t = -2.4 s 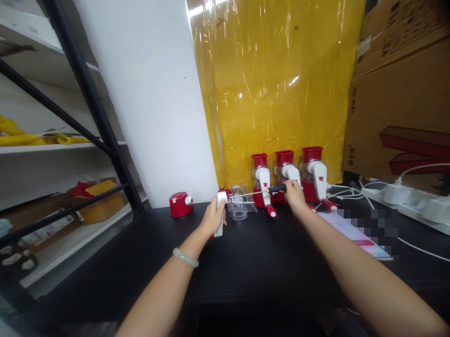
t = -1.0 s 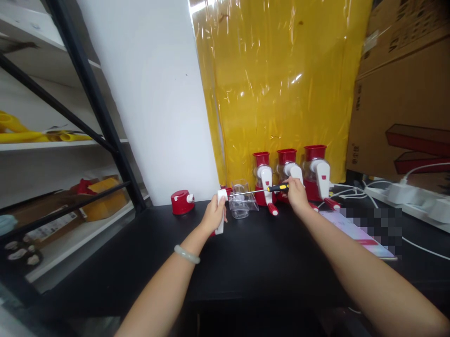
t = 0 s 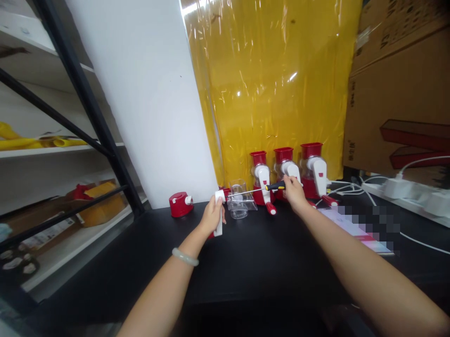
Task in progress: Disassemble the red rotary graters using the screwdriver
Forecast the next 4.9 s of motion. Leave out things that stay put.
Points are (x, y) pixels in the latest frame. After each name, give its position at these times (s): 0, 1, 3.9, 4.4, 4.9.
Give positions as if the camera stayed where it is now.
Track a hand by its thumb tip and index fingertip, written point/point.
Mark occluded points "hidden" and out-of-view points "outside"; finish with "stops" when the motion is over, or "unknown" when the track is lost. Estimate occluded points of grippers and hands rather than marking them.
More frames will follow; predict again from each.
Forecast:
left hand: (222, 197)/(222, 205) (221, 196)/(221, 205) (219, 193)/(223, 204) (214, 190)/(225, 203) (213, 190)/(225, 203)
right hand: (282, 174)/(283, 182) (280, 178)/(281, 181) (287, 175)/(289, 179) stops

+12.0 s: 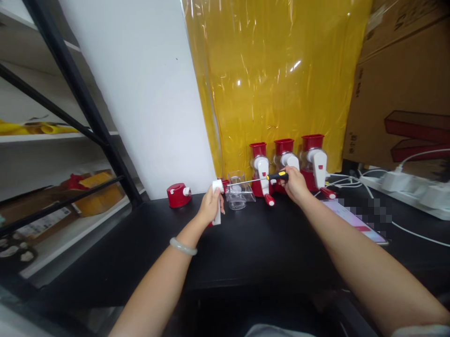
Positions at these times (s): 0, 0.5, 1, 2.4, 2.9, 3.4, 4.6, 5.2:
right hand: (283, 165)/(283, 171) (284, 164)/(280, 174) (288, 166)/(284, 171) (288, 173)/(288, 172) (288, 165)/(285, 171) unknown

